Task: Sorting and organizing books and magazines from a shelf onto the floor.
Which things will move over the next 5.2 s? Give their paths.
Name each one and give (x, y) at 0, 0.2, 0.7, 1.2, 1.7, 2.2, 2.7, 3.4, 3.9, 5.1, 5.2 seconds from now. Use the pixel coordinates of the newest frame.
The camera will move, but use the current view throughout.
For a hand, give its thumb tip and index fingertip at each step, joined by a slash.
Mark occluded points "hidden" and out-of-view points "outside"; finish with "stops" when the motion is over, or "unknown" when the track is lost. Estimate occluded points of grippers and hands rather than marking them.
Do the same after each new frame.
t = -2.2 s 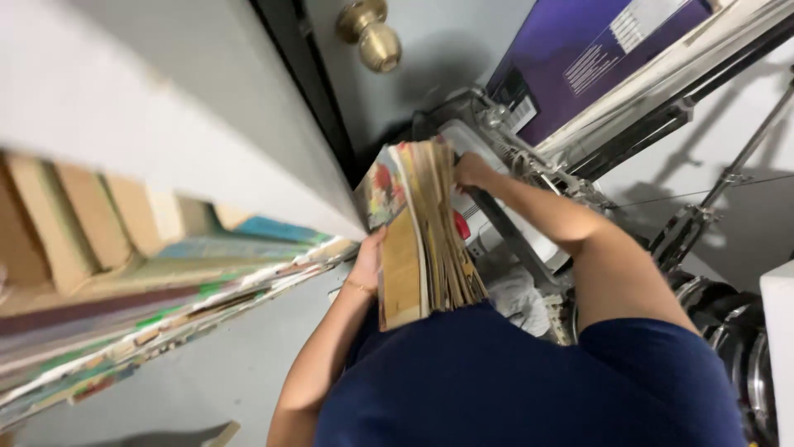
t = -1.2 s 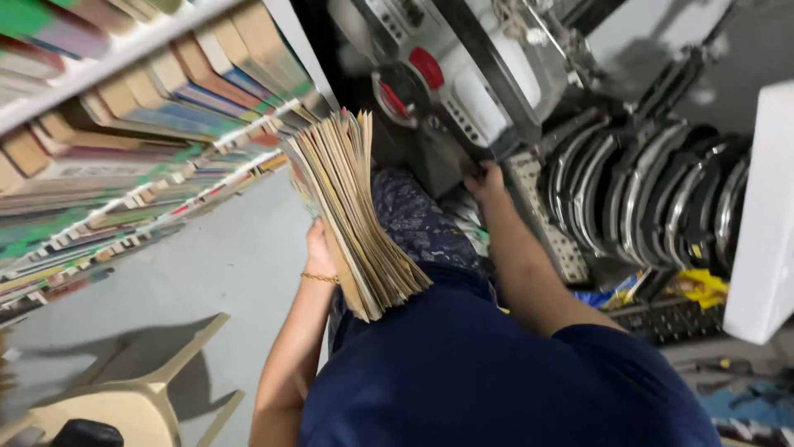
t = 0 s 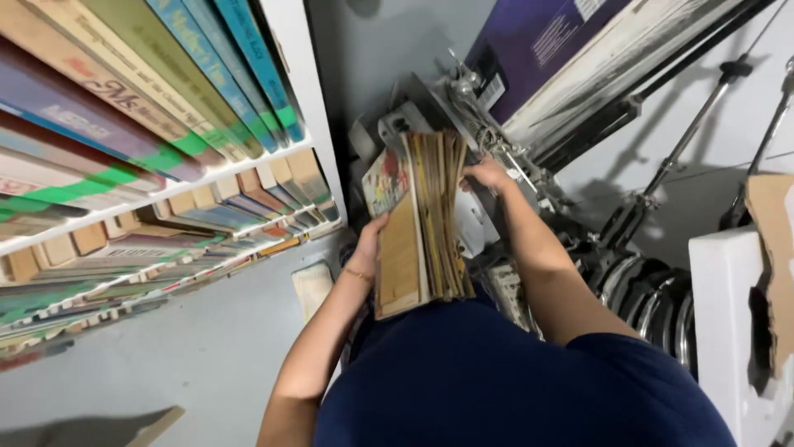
stack of old magazines: (417, 223) (409, 222) (408, 224) (398, 239) (381, 250) (338, 296) (296, 284) (275, 374) (308, 343) (324, 299) (323, 295)
silver portable stereo: (469, 199) (464, 183) (489, 187) (492, 182) (467, 165) (444, 165) (436, 158) stops
orange and brown Wesley book: hidden hidden hidden hidden hidden hidden hidden (254, 347) (278, 284) (264, 244) (259, 245)
left hand: (388, 215)/(413, 218) (381, 215)/(403, 216) (382, 220)/(399, 223) (368, 229)/(385, 233) (352, 249)/(369, 245) (309, 298)/(337, 274) (266, 308)/(278, 283) (266, 388)/(269, 376) (305, 369)/(303, 359) (320, 319)/(317, 316) (325, 322)/(323, 317)
right hand: (461, 172)/(464, 175) (465, 161)/(459, 169) (445, 195)/(444, 197) (426, 208)/(430, 214) (419, 198)/(421, 198) (495, 154)/(506, 137) (325, 243)/(318, 259) (300, 345)/(304, 342) (317, 264)/(311, 263) (273, 227)/(272, 224) (271, 228)/(271, 226)

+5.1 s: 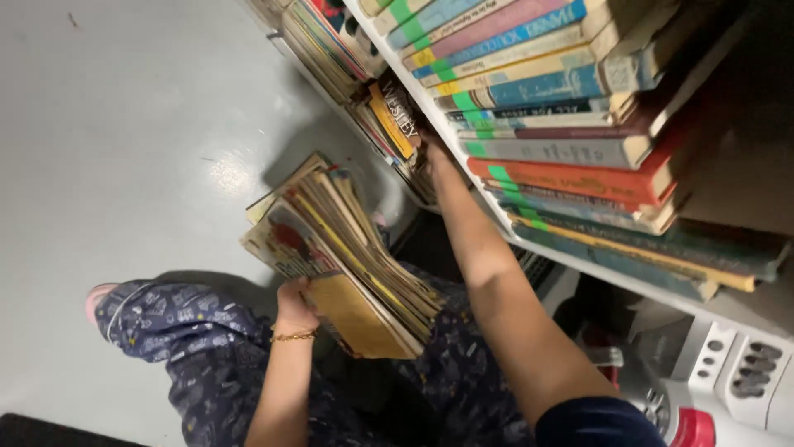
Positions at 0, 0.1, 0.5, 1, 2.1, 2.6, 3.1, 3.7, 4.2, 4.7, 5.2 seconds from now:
stack of old magazines: (345, 267) (345, 256) (342, 289) (338, 289) (252, 362) (246, 361) (245, 363) (223, 393) (271, 365) (196, 373) (232, 368)
teal Power for Living magazine: hidden hidden hidden hidden hidden hidden (295, 364) (372, 247) (408, 119) (399, 128) (403, 109)
green magazine with a portrait cover: hidden hidden hidden hidden hidden hidden hidden (258, 377) (319, 344) (215, 379) (262, 359)
left hand: (306, 278)/(309, 270) (301, 284)/(306, 276) (295, 294)/(302, 279) (293, 299)/(307, 269) (233, 317)/(260, 298) (218, 343)/(231, 308) (241, 328)/(260, 292) (239, 323)/(255, 319) (256, 298)/(275, 303) (239, 310)/(241, 318) (243, 311)/(258, 313)
right hand: (421, 117)/(417, 110) (420, 116)/(417, 109) (415, 116)/(414, 115) (425, 124)/(430, 126) (366, 432)/(329, 397) (358, 396)/(328, 348) (368, 394)/(367, 387) (398, 239)/(395, 216) (432, 146)/(423, 143) (414, 144)/(438, 138) (413, 128)/(444, 123)

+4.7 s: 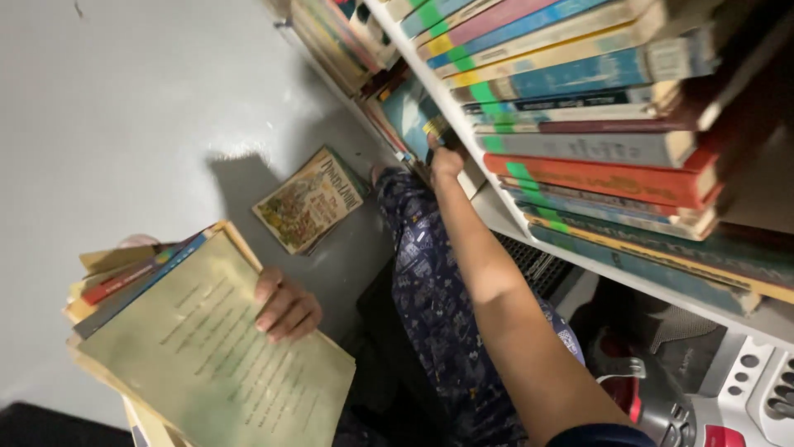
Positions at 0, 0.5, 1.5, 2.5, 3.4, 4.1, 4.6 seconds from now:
stack of old magazines: (211, 348) (246, 344) (306, 305) (324, 248) (283, 340) (240, 343) (271, 362)
teal Power for Living magazine: (414, 118) (419, 98) (402, 111) (402, 111) (402, 111) (402, 111) hidden
green magazine with a portrait cover: (230, 354) (276, 337) hidden (386, 211) (402, 189) (415, 222) (431, 101)
magazine with a family photo cover and cream back: hidden hidden hidden hidden hidden (274, 326) (321, 356)
left hand: (254, 288)/(256, 295) (258, 289)/(273, 290) (281, 257)/(310, 239) (270, 269)/(295, 245) (259, 279)/(286, 243) (275, 322)/(291, 299) (302, 319)/(311, 307)
right hand: (429, 134)/(454, 129) (429, 118)/(461, 113) (387, 273)/(367, 282) (409, 283)/(430, 272) (439, 214)/(427, 194) (441, 208)/(436, 202) (453, 115)/(457, 127)

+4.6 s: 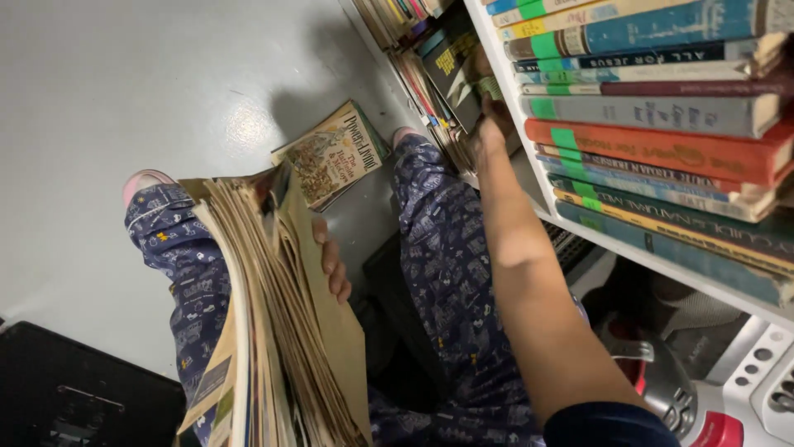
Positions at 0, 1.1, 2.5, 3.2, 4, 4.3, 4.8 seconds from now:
stack of old magazines: (279, 317) (339, 315) (267, 305) (394, 169) (380, 176) (378, 174) (371, 177)
magazine with a family photo cover and cream back: (329, 317) hidden (303, 298) (392, 224) (485, 147) (474, 143) (462, 139)
left hand: (313, 279)/(323, 268) (325, 276)/(355, 256) (273, 238)/(321, 240) (352, 173)/(359, 165) (335, 191)/(364, 181) (333, 191)/(355, 185) (326, 188)/(348, 179)
right hand: (482, 92)/(485, 105) (477, 91)/(489, 86) (450, 93)/(442, 88) (491, 189)/(471, 175) (506, 207)/(519, 210) (505, 205)/(501, 201) (502, 201)/(505, 192)

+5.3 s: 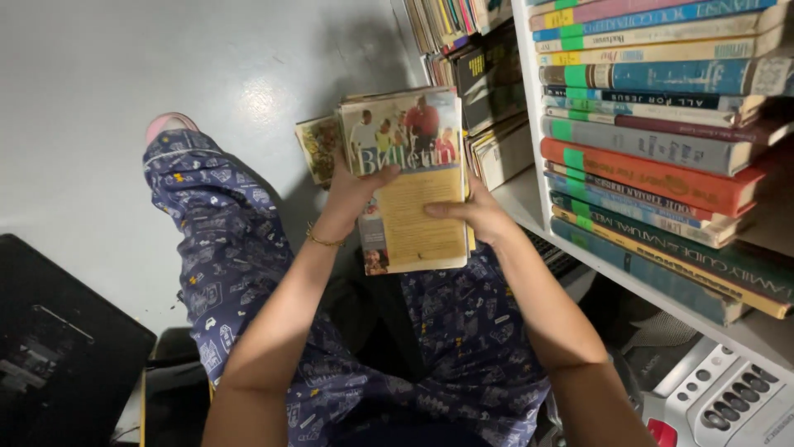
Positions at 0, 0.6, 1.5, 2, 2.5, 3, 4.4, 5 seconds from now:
stack of old magazines: (407, 180) (354, 50) (339, 54) (327, 48) (342, 19) (343, 30) stops
left hand: (396, 165)/(366, 137) (439, 274)/(445, 247) (430, 275)/(427, 260) (422, 250)/(410, 237) (420, 250)/(410, 227) (406, 238)/(396, 206) (435, 160)/(433, 129) (413, 199)/(411, 174)
right hand: (432, 211)/(436, 162) (368, 73)/(375, 47) (356, 78)/(375, 76) (346, 67)/(355, 57) (356, 61)/(352, 30) (362, 82)/(354, 63) (496, 141)/(497, 141) (486, 141)/(484, 141)

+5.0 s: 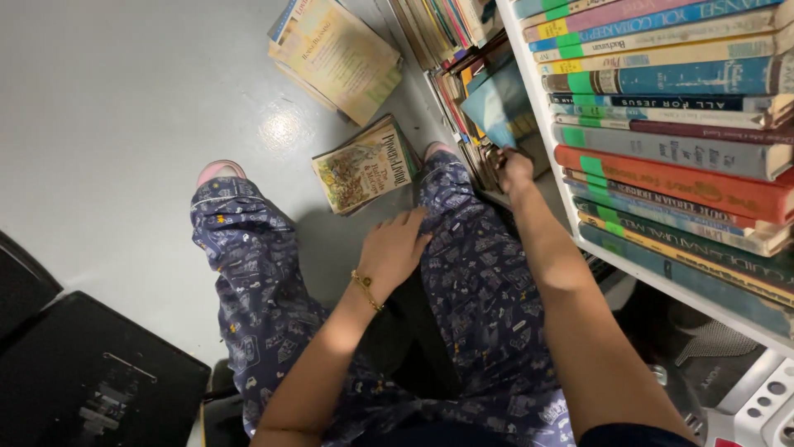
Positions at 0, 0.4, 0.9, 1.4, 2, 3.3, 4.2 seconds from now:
teal Power for Living magazine: (500, 107) (504, 92) (499, 84) (501, 82) (495, 84) stops
magazine with a family photo cover and cream back: (339, 58) (339, 58) (339, 58) (339, 58) (339, 58) (331, 41) (329, 199)
left hand: (425, 236)/(420, 209) (424, 236)/(420, 206) (422, 238)/(418, 208) (422, 237)/(416, 208) (420, 239)/(415, 209) (396, 227)/(386, 200) (341, 191)/(339, 175)
right hand: (506, 147)/(504, 147) (521, 137)/(516, 141) (506, 122)/(511, 126) (509, 119)/(511, 119) (496, 124)/(498, 126) (385, 97)/(400, 106) (415, 187)/(394, 178)

